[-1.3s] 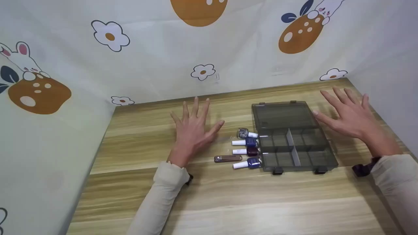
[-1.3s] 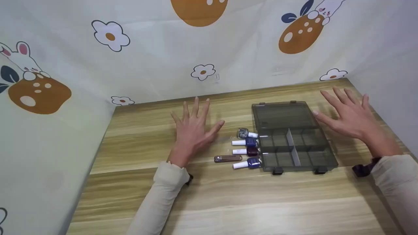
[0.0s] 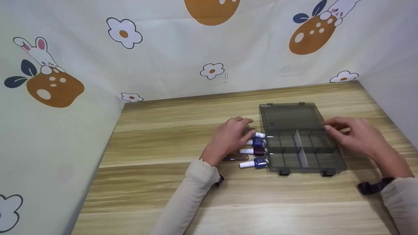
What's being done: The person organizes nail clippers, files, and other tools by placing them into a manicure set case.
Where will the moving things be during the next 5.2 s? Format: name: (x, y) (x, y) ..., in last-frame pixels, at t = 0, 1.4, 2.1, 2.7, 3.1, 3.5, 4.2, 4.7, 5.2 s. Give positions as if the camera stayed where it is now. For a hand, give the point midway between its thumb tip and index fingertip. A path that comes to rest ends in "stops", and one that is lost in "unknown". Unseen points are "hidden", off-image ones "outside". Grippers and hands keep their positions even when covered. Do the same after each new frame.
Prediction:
silver glitter nail polish bottle: (255, 134) (256, 124) (279, 134) (277, 136) (279, 142) stops
left hand: (251, 128) (253, 128) (276, 135) (272, 137) (269, 137) (266, 138) (257, 142) stops

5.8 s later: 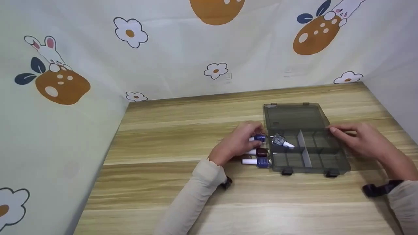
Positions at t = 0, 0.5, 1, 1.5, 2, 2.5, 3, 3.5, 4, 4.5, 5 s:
dark blue nail polish bottle: (257, 138) (259, 133) (271, 132) (279, 136) (290, 139) (291, 145) (288, 144) stops
left hand: (260, 140) (261, 135) (275, 135) (283, 139) (293, 141) (293, 142) (284, 138) (275, 140) (267, 144) (261, 153) (262, 153)

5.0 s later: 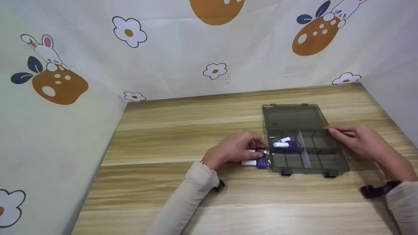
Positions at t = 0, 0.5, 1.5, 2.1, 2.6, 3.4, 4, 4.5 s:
dark red nail polish bottle: (258, 152) (257, 150) (256, 143) (265, 142) (278, 145) (293, 149) (290, 162) (290, 162)
left hand: (261, 154) (261, 153) (262, 147) (270, 145) (283, 148) (299, 153) (296, 150) (288, 147)

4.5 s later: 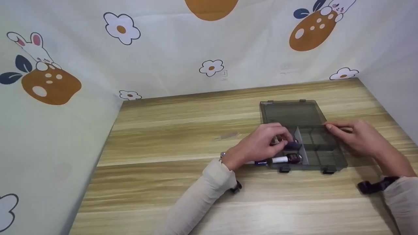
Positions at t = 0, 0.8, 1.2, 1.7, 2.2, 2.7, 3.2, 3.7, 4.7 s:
blue nail polish bottle: (257, 163) (257, 163) (257, 163) (258, 160) (257, 161) (255, 155) (259, 154) (265, 153) (283, 153)
left hand: (286, 144) (267, 153) (262, 158) (262, 164) (261, 165) (260, 158) (265, 157) (271, 156) (288, 155)

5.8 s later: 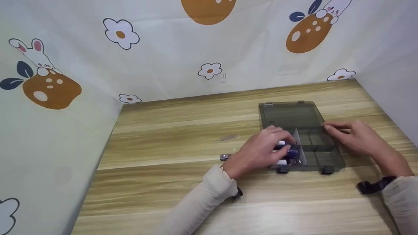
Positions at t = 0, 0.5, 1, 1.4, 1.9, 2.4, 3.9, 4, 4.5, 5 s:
small clear manicure tool: (235, 136) hidden hidden hidden hidden (236, 137) (239, 138) (240, 138) (246, 137) (261, 135)
left hand: (289, 148) (279, 146) (274, 149) (262, 150) (243, 146) (235, 141) (238, 140) (239, 140) (245, 139) (260, 136)

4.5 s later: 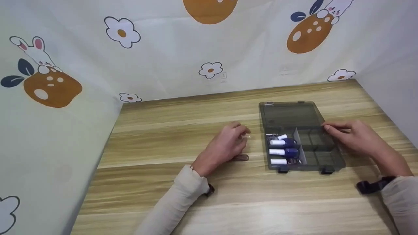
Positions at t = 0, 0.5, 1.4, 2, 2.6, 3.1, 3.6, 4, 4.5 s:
small clear manicure tool: (246, 136) (262, 134) (283, 136) (295, 138) (304, 138) hidden hidden hidden hidden
left hand: (245, 138) (261, 136) (282, 138) (294, 142) (299, 140) (298, 141) (296, 145) (290, 145) (282, 143)

